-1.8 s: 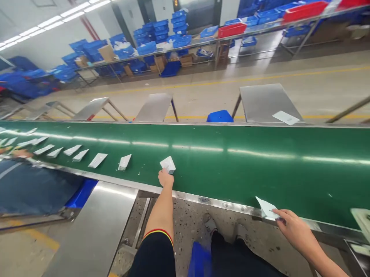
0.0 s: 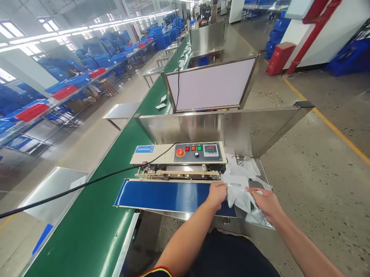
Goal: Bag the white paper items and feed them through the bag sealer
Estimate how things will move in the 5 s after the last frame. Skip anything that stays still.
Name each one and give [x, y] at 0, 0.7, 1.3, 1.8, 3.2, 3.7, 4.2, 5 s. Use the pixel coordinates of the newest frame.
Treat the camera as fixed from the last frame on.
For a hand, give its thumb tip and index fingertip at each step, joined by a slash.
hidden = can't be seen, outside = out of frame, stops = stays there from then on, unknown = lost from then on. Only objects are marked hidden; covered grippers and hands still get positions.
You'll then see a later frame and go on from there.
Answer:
white pouch: [253, 208] [240, 202] [234, 194] [220, 188] hidden hidden [137, 176] [137, 176]
white pouch: [235, 191] [198, 190] [198, 190] [198, 190] hidden hidden hidden hidden
white pouch: hidden hidden hidden hidden outside outside outside [165, 255]
white pouch: hidden hidden hidden hidden hidden outside outside [159, 235]
left hand: [231, 182]/[229, 189] [225, 205]/[223, 196] [228, 188]/[230, 198] [212, 180]/[213, 188] outside unknown
right hand: [247, 188]/[247, 193] [230, 185]/[229, 187] [241, 192]/[242, 194] [224, 182]/[228, 186] unknown

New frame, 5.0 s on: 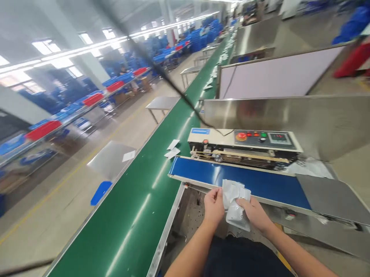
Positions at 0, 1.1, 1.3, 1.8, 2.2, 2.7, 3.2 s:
white pouch: [240, 212] [336, 206] [331, 197] [310, 190] [302, 186] [303, 185] [281, 177]
white pouch: [232, 194] [308, 185] [304, 179] [271, 173] [241, 167] stops
left hand: [223, 188]/[227, 192] [293, 175]/[289, 184] [290, 170]/[286, 177] [261, 166]/[254, 167] [295, 178]/[293, 182] [292, 174]/[292, 182] [271, 166]/[270, 174]
right hand: [237, 199]/[238, 203] [321, 187]/[325, 197] [315, 178]/[320, 185] [293, 174]/[293, 181] unknown

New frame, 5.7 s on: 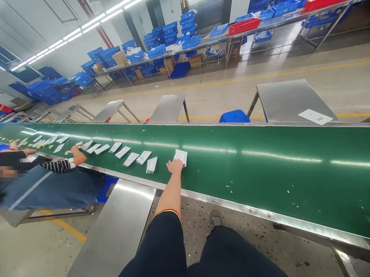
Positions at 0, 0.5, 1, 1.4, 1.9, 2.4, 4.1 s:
white pouch: hidden [225, 176] outside hidden hidden hidden hidden
white pouch: hidden [218, 175] outside hidden hidden hidden outside

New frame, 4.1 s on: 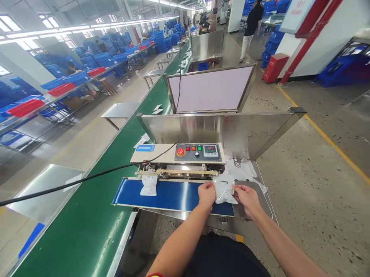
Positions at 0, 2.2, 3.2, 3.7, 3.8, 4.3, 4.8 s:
white pouch: hidden outside [239, 211] [246, 199] [244, 195] [227, 191] [231, 192]
white pouch: hidden outside [214, 206] [231, 194] [228, 190] [206, 188] [177, 186]
left hand: [216, 182]/[216, 185] outside [209, 195]/[209, 198] [223, 184]/[222, 192] [222, 181]/[222, 189] [204, 186]/[201, 183] [224, 185]/[226, 195]
right hand: [227, 184]/[231, 188] outside [231, 199]/[228, 199] [241, 190]/[243, 197] [240, 187]/[241, 193] [223, 187]/[226, 192] [236, 189]/[237, 193]

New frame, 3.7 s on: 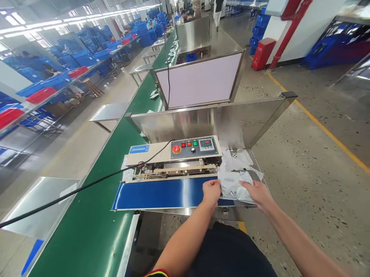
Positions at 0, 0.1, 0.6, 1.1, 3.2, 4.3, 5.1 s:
white pouch: [245, 190] [242, 186] [227, 184] [229, 185] [127, 216] hidden hidden
white pouch: [230, 185] [227, 182] [205, 183] [176, 185] [176, 185] hidden hidden
white pouch: hidden hidden hidden hidden hidden [240, 210] [236, 180]
white pouch: hidden hidden hidden hidden hidden [216, 206] [220, 182]
left hand: [221, 177]/[221, 184] [220, 174]/[221, 182] [203, 181]/[200, 178] [222, 178]/[225, 187] unknown
right hand: [239, 181]/[241, 187] [238, 177]/[239, 183] [222, 180]/[225, 184] [234, 181]/[235, 184] outside [226, 206]/[228, 205] [226, 176]/[229, 178]

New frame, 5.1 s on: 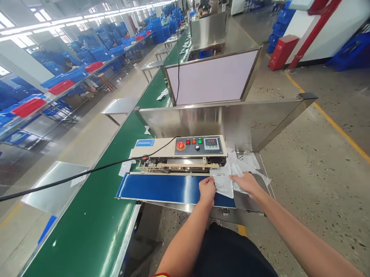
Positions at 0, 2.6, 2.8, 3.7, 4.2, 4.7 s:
white pouch: [239, 182] [39, 275] [39, 275] hidden hidden hidden
white pouch: [223, 183] [122, 189] [122, 189] hidden hidden hidden
white pouch: hidden outside outside [246, 206] [251, 196] hidden
white pouch: hidden outside outside [220, 197] [235, 187] [219, 182]
left hand: [215, 174]/[217, 179] outside unknown

